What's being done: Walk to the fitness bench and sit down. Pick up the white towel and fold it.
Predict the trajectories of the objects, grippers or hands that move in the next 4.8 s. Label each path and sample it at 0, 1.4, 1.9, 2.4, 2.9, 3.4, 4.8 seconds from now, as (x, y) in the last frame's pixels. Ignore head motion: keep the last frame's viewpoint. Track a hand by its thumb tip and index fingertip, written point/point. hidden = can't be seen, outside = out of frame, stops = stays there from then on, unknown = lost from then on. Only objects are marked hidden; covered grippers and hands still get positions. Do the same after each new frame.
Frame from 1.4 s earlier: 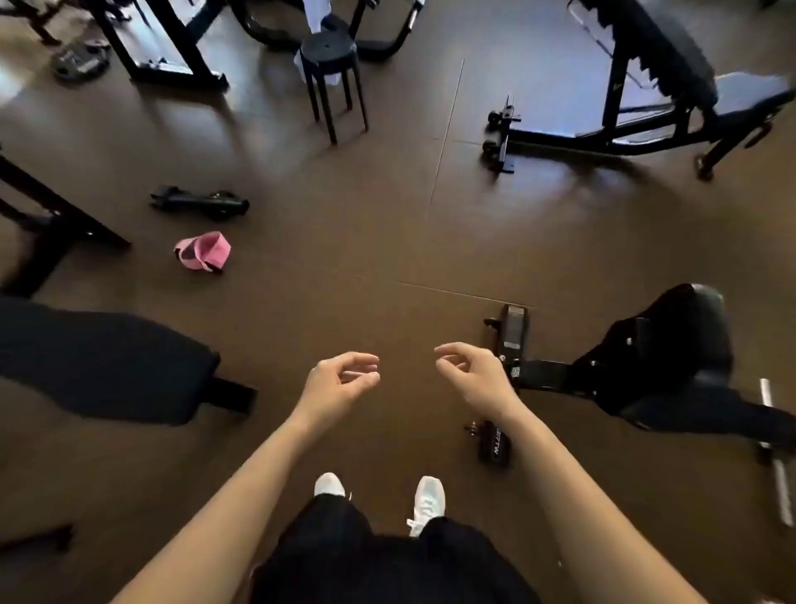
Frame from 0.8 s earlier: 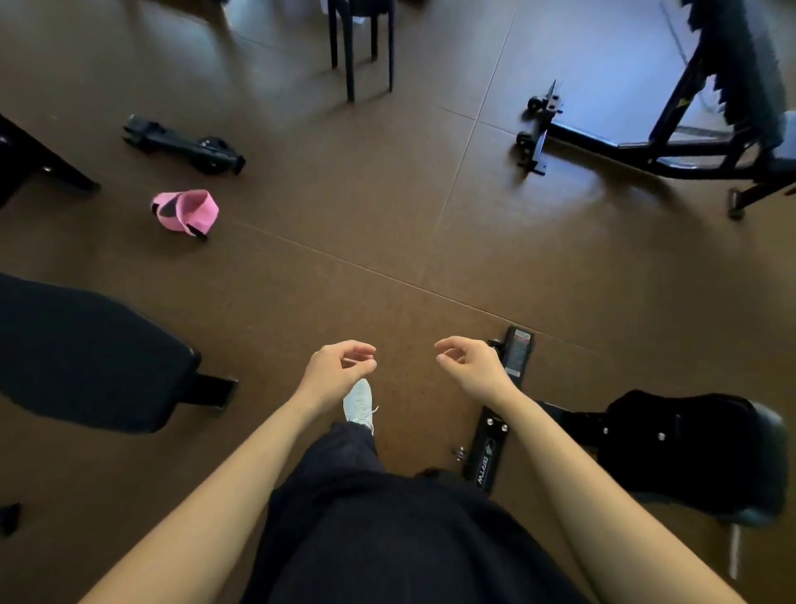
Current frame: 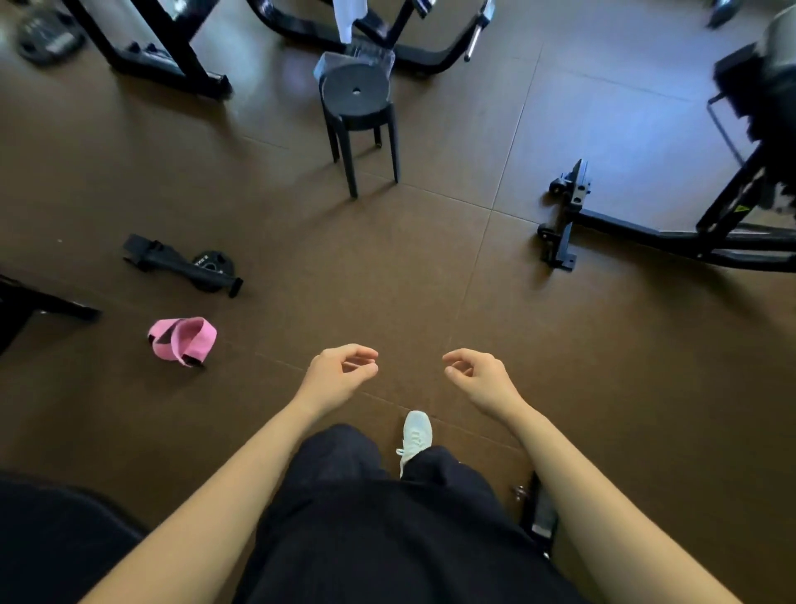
white towel: (350, 16) (350, 16) (350, 16) (350, 16) (373, 23) (357, 24) (340, 43)
left hand: (373, 368)/(377, 361) outside outside outside outside outside outside
right hand: (449, 371)/(443, 364) outside outside outside outside outside outside

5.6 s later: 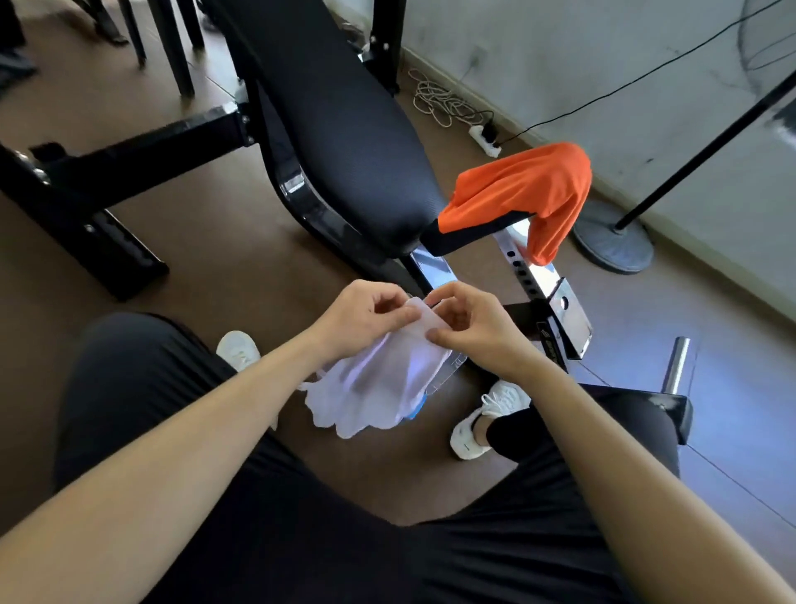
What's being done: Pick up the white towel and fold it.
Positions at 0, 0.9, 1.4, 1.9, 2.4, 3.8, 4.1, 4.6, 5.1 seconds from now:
white towel: (383, 374) (349, 359) (328, 340) (367, 359) (386, 405) (387, 389) (397, 375) (447, 362) (459, 357)
left hand: (419, 310)/(410, 320) (278, 233)/(290, 251) (245, 232)/(257, 247) (326, 268)/(329, 267) (419, 351)/(419, 346) (415, 342)/(426, 328) (407, 346)/(403, 293) (417, 352)/(421, 318) (409, 334)/(402, 337)
right hand: (429, 336)/(424, 310) (427, 406)/(432, 404) (448, 391)/(442, 389) (466, 333)/(459, 335) (425, 370)/(418, 350) (422, 339)/(424, 332) (455, 329)/(449, 329) (513, 301)/(506, 309) (543, 315)/(537, 317)

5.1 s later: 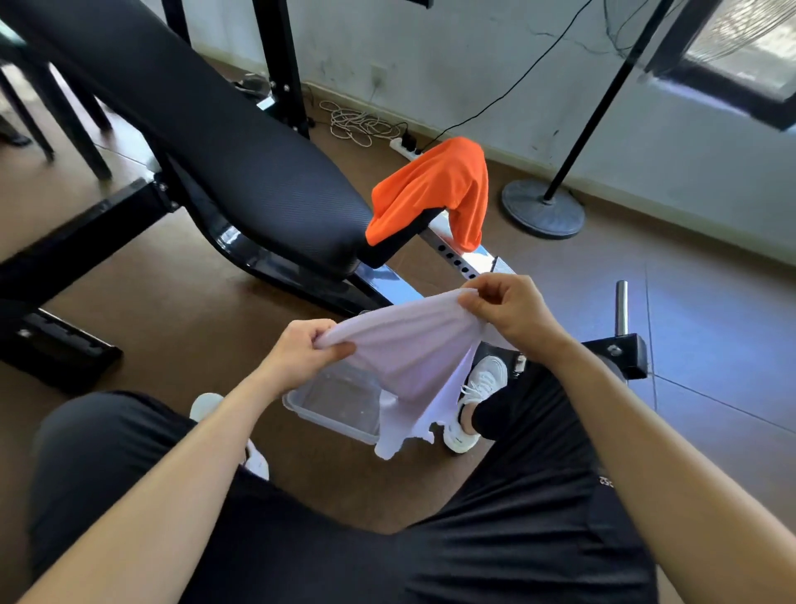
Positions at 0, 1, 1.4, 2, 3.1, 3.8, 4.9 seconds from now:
white towel: (417, 355) (354, 250) (370, 208) (359, 203) (438, 261) (438, 239) (386, 335)
left hand: (353, 346)/(347, 351) (285, 55)/(265, 98) (309, 2)/(283, 47) outside/(390, 16) (423, 248)/(404, 263) (408, 282)/(402, 281) (376, 298)/(380, 283)
right hand: (462, 295)/(457, 298) (441, 190)/(383, 169) (429, 127)/(416, 48) (384, 109)/(376, 73) (500, 126)/(522, 104) (523, 130)/(515, 92) (401, 331)/(405, 308)

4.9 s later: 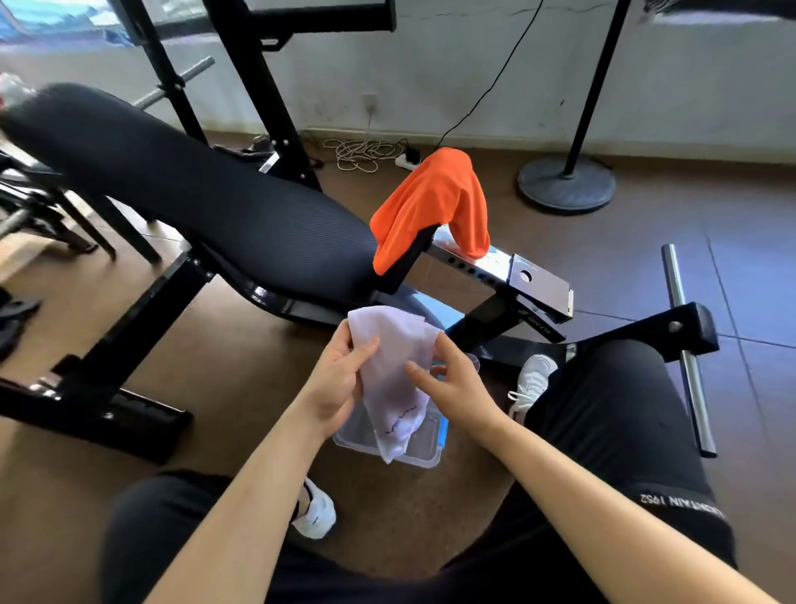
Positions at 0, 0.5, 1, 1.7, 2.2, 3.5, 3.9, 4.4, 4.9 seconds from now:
white towel: (393, 371) (416, 404) (420, 403) (384, 428) (412, 383) (419, 402) (407, 405) (378, 396) (396, 434)
left hand: (376, 337)/(380, 319) (393, 373)/(387, 353) (397, 381)/(395, 361) (395, 371)/(387, 361) (410, 400)/(399, 393) (361, 407)/(362, 415) (373, 400)/(375, 402) (382, 387)/(377, 394) (374, 429)/(383, 405)
right hand: (406, 364)/(408, 340) (433, 358)/(425, 333) (435, 362)/(416, 333) (386, 392)/(379, 368) (392, 333)/(392, 331) (498, 326)/(500, 331) (445, 350)/(452, 356) (383, 430)/(371, 414) (420, 431)/(391, 369)

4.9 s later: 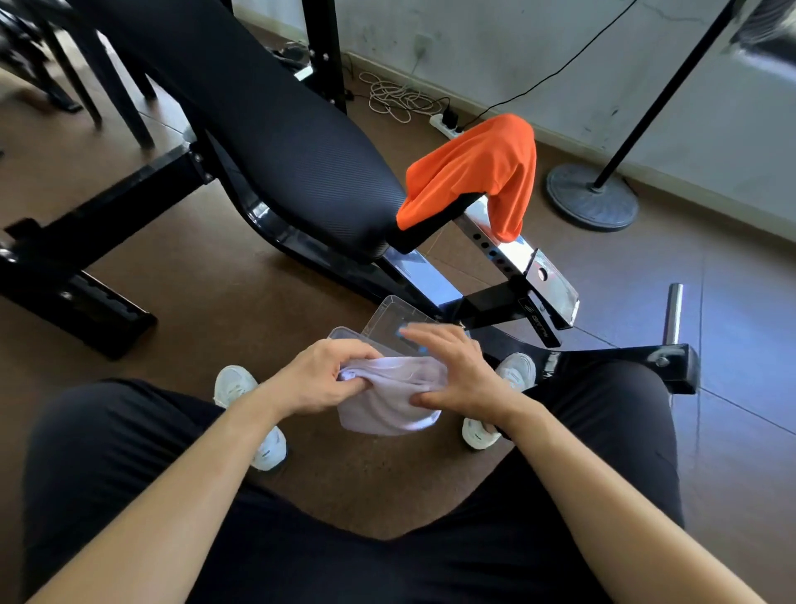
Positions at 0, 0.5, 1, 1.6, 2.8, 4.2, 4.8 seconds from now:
white towel: (389, 395) (375, 397) (385, 382) (411, 370) (409, 360) (420, 340) (421, 337)
left hand: (369, 383)/(383, 363) (357, 362)/(366, 344) (371, 366)/(366, 337) (410, 371)/(407, 343) (408, 400)/(399, 344) (394, 362)/(381, 321) (372, 332)/(351, 323)
right hand: (415, 398)/(401, 329) (407, 392)/(379, 362) (418, 388)/(402, 352) (411, 352)/(420, 347) (427, 362)/(427, 333) (445, 345)/(448, 318) (455, 329)/(452, 315)

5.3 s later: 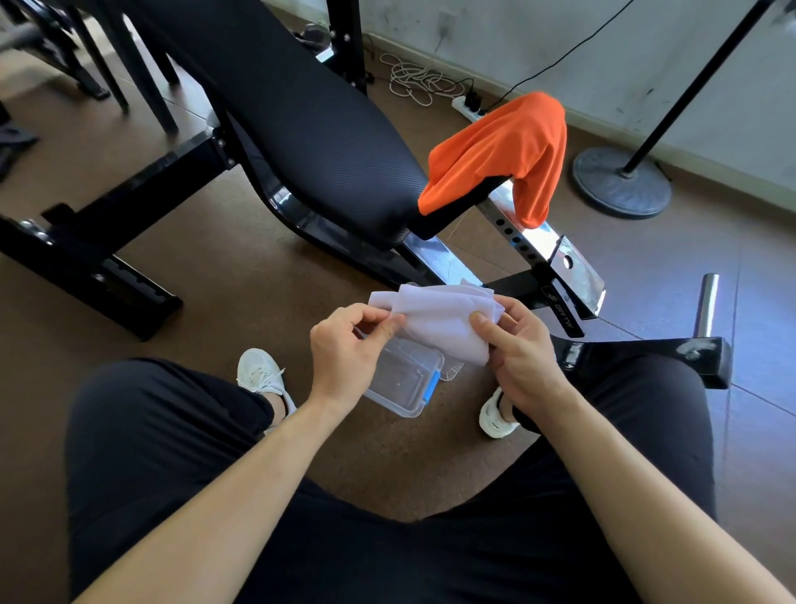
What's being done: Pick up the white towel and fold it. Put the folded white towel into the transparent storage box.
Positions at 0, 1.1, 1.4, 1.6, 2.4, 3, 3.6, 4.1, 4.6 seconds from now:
white towel: (438, 320) (416, 357) (397, 336) (382, 338) (363, 341) (358, 352) stops
left hand: (399, 316)/(388, 313) (420, 381)/(410, 336) (389, 332)/(389, 329) (373, 337)/(373, 338) (358, 354)/(355, 340) (328, 356)/(330, 339) (332, 353)/(333, 354) (403, 233)/(407, 227) (437, 199)/(432, 199)
right hand: (476, 315)/(476, 299) (435, 342)/(430, 319) (418, 312)/(424, 297) (390, 337)/(404, 307) (355, 357)/(371, 340) (351, 380)/(351, 348) (382, 366)/(377, 348) (480, 210)/(486, 209) (522, 190)/(535, 184)

